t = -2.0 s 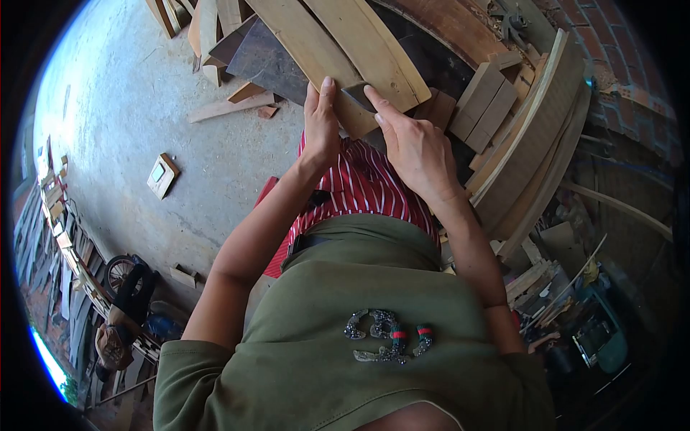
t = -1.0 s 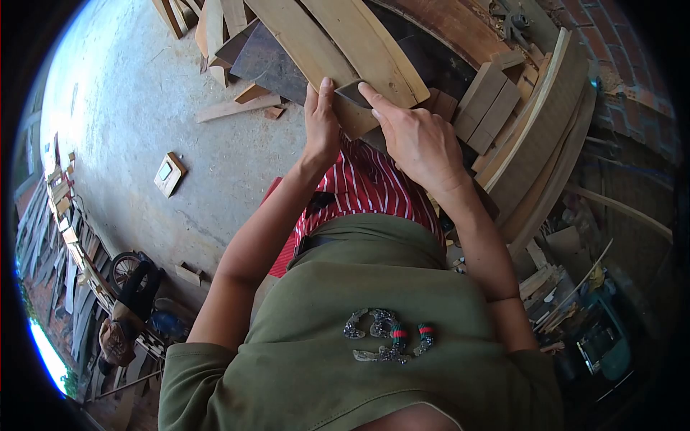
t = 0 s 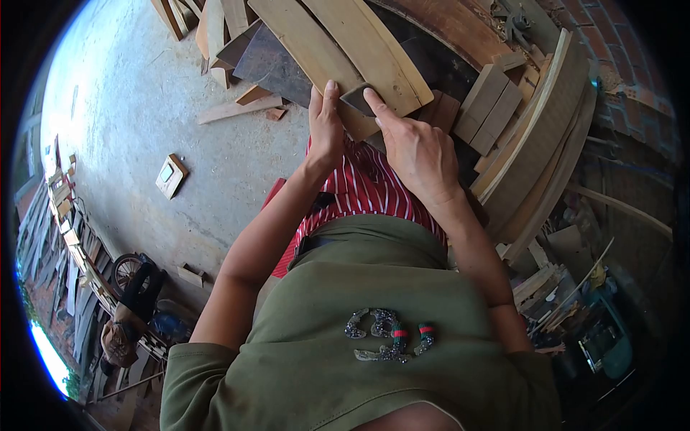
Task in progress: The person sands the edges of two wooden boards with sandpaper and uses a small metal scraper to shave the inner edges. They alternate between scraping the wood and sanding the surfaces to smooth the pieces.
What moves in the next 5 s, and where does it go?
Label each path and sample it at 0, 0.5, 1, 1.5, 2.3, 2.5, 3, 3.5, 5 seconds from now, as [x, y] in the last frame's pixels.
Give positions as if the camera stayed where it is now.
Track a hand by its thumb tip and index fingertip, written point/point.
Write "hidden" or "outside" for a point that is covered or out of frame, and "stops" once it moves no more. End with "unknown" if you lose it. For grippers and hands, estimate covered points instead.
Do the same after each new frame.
metal scraper with dark handle: [358, 98] [348, 89] [349, 99] [348, 98] [343, 98] [352, 107] [354, 99] [349, 92] [356, 99]
left hand: [327, 81]/[333, 72] [327, 84]/[335, 76] [326, 82]/[337, 76] [313, 82]/[340, 76] stops
right hand: [382, 121]/[373, 90] [376, 116]/[365, 84] [381, 125]/[365, 93] [383, 126]/[365, 91] [376, 128]/[359, 89] [379, 133]/[367, 99] [380, 123]/[372, 93] [384, 121]/[369, 87] [382, 121]/[372, 92]

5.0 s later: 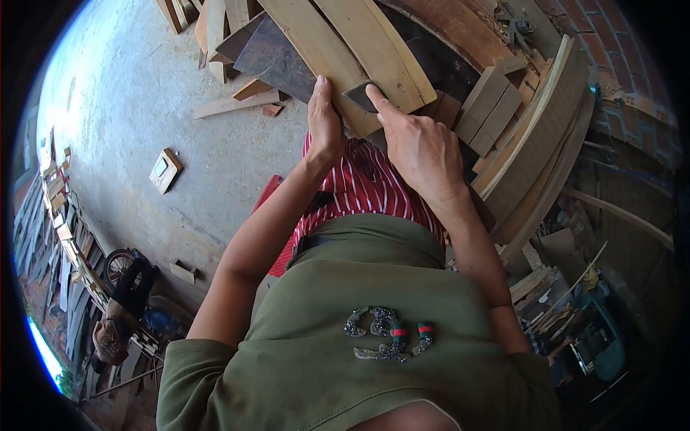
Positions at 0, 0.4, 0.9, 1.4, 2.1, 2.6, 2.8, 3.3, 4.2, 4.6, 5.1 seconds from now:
metal scraper with dark handle: [360, 96] [357, 88] [355, 91] [352, 88] [448, 35] [457, 72] stops
dark folded sandpaper: [422, 58] [422, 58] [422, 58] [422, 58] [422, 58] [421, 55] [418, 49] [439, 61] [373, 101] [342, 123] [359, 150]
pair of curved light wooden boards: [350, 47] [349, 45] [347, 45] [346, 45] [349, 42] [347, 40] [348, 39] [347, 40] [331, 35] stops
left hand: [318, 78]/[338, 72] [320, 79]/[344, 76] [318, 77]/[342, 72] [316, 76]/[340, 71] [370, 77]/[337, 68] [364, 71]/[340, 66] [360, 71]/[338, 68] [366, 84]/[340, 69] [337, 94]/[335, 94] [351, 115]/[351, 122] [344, 135]/[354, 134]
right hand: [386, 119]/[376, 89] [385, 111]/[376, 84] [385, 119]/[371, 84] [382, 113]/[366, 79] [451, 50]/[455, 29] [411, 64]/[413, 41] [413, 58]/[414, 36] [438, 66]/[431, 49] [378, 104]/[399, 63] [368, 116]/[383, 82] [392, 115]/[387, 106]

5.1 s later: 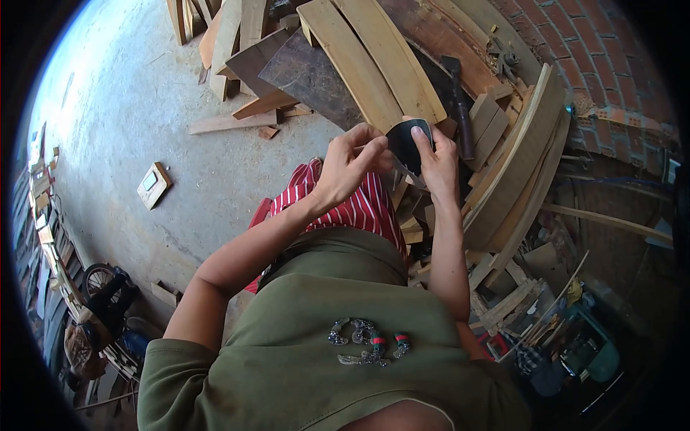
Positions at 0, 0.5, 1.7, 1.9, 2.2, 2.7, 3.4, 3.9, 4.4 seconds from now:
dark folded sandpaper: [408, 144] [405, 115] [417, 99] [396, 101] [390, 109] [392, 103] [398, 99] [392, 84] [396, 87]
left hand: [383, 138]/[386, 140] [391, 117]/[386, 121] [347, 85]/[344, 82] [371, 85]/[371, 87] [372, 85]/[372, 86] [371, 84]/[371, 86] [369, 79]/[368, 81] stops
right hand: [418, 126]/[411, 120] [410, 133]/[428, 111] [411, 111]/[416, 96] [392, 115]/[398, 100] [388, 125]/[395, 97] [390, 112]/[393, 97] [393, 98]/[394, 93] [388, 84]/[388, 80] [390, 91]/[390, 87]

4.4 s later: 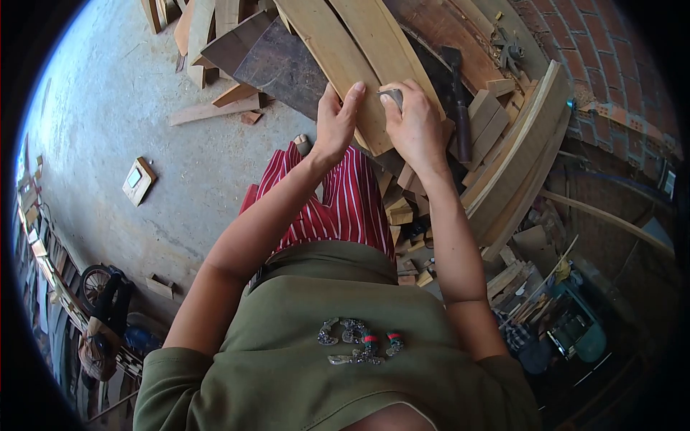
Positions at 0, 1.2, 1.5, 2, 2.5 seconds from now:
dark folded sandpaper: [392, 98] [419, 110] [419, 91] [408, 94] [405, 97]
left hand: [359, 83]/[357, 78] [386, 92]/[365, 80] [381, 99]/[364, 83] [370, 98]/[362, 84] [371, 98]/[363, 84]
right hand: [385, 99]/[385, 93] [406, 110]/[430, 87] [396, 102]/[404, 94] [384, 103]/[385, 92] [388, 112]/[388, 103]

